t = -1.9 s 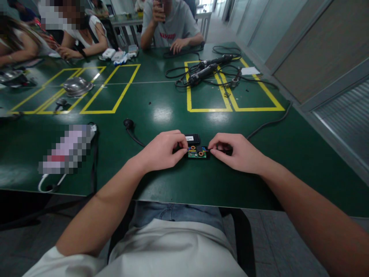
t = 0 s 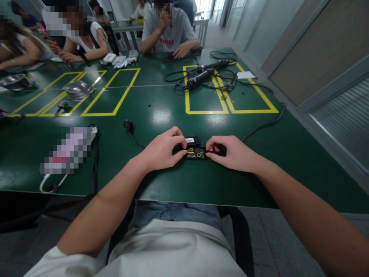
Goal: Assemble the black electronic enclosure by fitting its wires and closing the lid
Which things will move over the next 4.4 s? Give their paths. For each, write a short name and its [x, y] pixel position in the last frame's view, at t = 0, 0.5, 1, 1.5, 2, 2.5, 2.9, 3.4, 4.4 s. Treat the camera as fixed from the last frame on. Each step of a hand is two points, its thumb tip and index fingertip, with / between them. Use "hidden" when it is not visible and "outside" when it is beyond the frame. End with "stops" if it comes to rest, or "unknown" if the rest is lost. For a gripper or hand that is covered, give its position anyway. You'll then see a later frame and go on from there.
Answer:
black enclosure lid with white label: [191, 141] [191, 141] [191, 141] [191, 141] [192, 140] [185, 139] [201, 145] [198, 152] [192, 142]
left hand: [185, 151]/[184, 151] [183, 149]/[183, 153] [182, 152]/[183, 153] [184, 152]/[183, 156] [186, 144]/[194, 142] [182, 145]/[186, 140] [192, 152]/[201, 147] [193, 158]/[201, 155] [184, 155]/[182, 156]
right hand: [207, 154]/[208, 154] [209, 152]/[210, 154] [209, 153]/[210, 155] [210, 154]/[211, 155] [212, 155]/[211, 153] [209, 159]/[206, 148] [218, 159]/[210, 144] [218, 160]/[209, 144] [207, 156]/[209, 156]

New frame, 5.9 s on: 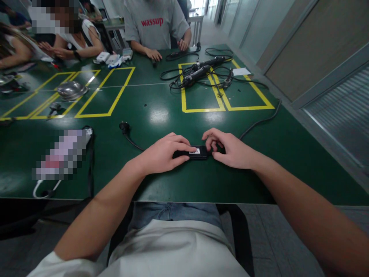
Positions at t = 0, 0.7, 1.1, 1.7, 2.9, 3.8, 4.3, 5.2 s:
black enclosure lid with white label: [195, 152] [188, 140] [188, 140] [188, 140] [194, 152] [195, 153] [195, 151] [187, 140]
left hand: [187, 158]/[197, 154] [180, 146]/[181, 144] [181, 155]/[180, 156] [181, 154]/[180, 157] [186, 160]/[198, 153] [188, 161]/[199, 152] [189, 159]/[196, 149] [183, 157]/[179, 157]
right hand: [214, 157]/[204, 143] [207, 155]/[207, 150] [204, 155]/[206, 155] [206, 153]/[206, 155] [212, 157]/[204, 148] [212, 156]/[203, 149] [212, 156]/[203, 148] [205, 156]/[205, 155]

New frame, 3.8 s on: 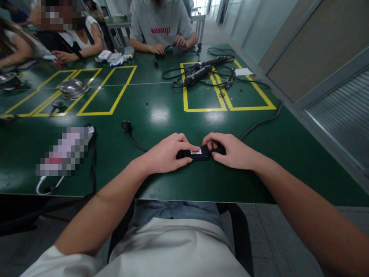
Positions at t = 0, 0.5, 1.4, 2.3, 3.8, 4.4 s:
black enclosure lid with white label: [197, 152] [197, 151] [188, 139] [188, 139] [197, 152] [195, 148]
left hand: [189, 160]/[200, 152] [190, 158]/[198, 148] [184, 156]/[180, 156] [180, 154]/[180, 157] [189, 160]/[198, 153] [189, 153]/[196, 141]
right hand: [213, 156]/[204, 149] [213, 155]/[204, 147] [207, 155]/[207, 155] [208, 153]/[209, 156] [215, 156]/[208, 148] [215, 156]/[212, 146]

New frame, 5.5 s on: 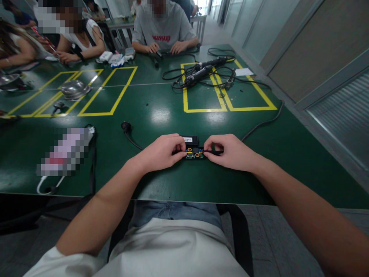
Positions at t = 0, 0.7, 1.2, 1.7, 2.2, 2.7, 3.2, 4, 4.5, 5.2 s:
black enclosure lid with white label: [189, 141] [189, 141] [191, 138] [195, 151] [195, 151] [189, 139] [189, 140] [188, 140] [194, 152] [195, 143]
left hand: [184, 153]/[181, 155] [181, 151]/[182, 154] [185, 145]/[190, 135] [187, 158]/[195, 152] [189, 158]/[195, 150] [182, 145]/[181, 144] [182, 155]/[180, 156] [181, 142]/[189, 139] [190, 157]/[198, 149] [189, 148]/[195, 142]
right hand: [205, 154]/[206, 154] [207, 153]/[208, 154] [214, 155]/[209, 147] [215, 156]/[210, 148] [215, 156]/[210, 149] [211, 156]/[207, 151] [204, 155]/[206, 155] [207, 153]/[207, 151] [213, 156]/[207, 148] [211, 156]/[208, 150]

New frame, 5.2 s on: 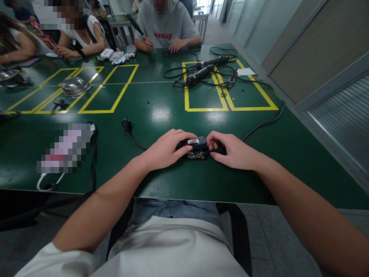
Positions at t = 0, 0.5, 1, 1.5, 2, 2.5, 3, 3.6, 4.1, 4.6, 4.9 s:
black enclosure lid with white label: [195, 142] [191, 142] [191, 142] [191, 142] [196, 151] [197, 153] [190, 140] [191, 141] [191, 141] [196, 144] [196, 152]
left hand: [190, 147]/[196, 142] [183, 155]/[180, 155] [183, 152]/[182, 155] [183, 145]/[189, 143] [190, 156]/[199, 146] [190, 160]/[200, 152] [185, 145]/[188, 139] [185, 155]/[182, 156] [183, 152]/[185, 155] [189, 151]/[197, 138] [190, 159]/[200, 151]
right hand: [212, 155]/[209, 149] [206, 155]/[207, 155] [207, 154]/[209, 155] [208, 153]/[210, 156] [218, 152]/[214, 151] [218, 154]/[213, 153] [217, 154]/[214, 153] [207, 156]/[208, 155] [208, 154]/[208, 155] [216, 154]/[210, 148] [214, 155]/[209, 150]

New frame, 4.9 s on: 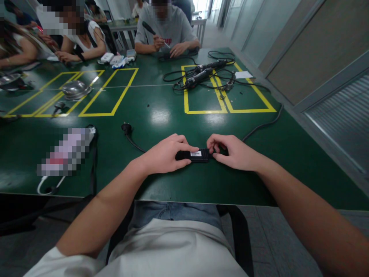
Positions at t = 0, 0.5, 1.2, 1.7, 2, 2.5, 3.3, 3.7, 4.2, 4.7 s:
black enclosure lid with white label: [197, 154] [191, 143] [191, 143] [191, 143] [191, 143] [192, 140] [194, 142] [190, 142] stops
left hand: [190, 161]/[200, 152] [185, 151]/[184, 150] [182, 152]/[181, 156] [183, 152]/[183, 156] [185, 156]/[184, 159] [186, 146]/[194, 133] [187, 147]/[193, 136] [184, 150]/[182, 150] [183, 152]/[181, 155] [183, 146]/[188, 145]
right hand: [214, 157]/[209, 152] [207, 157]/[209, 156] [208, 154]/[209, 156] [208, 156]/[208, 157] [208, 156]/[211, 158] [217, 155]/[210, 151] [212, 155]/[210, 152] [205, 154]/[206, 154] [206, 154]/[207, 155] [210, 152]/[211, 154]

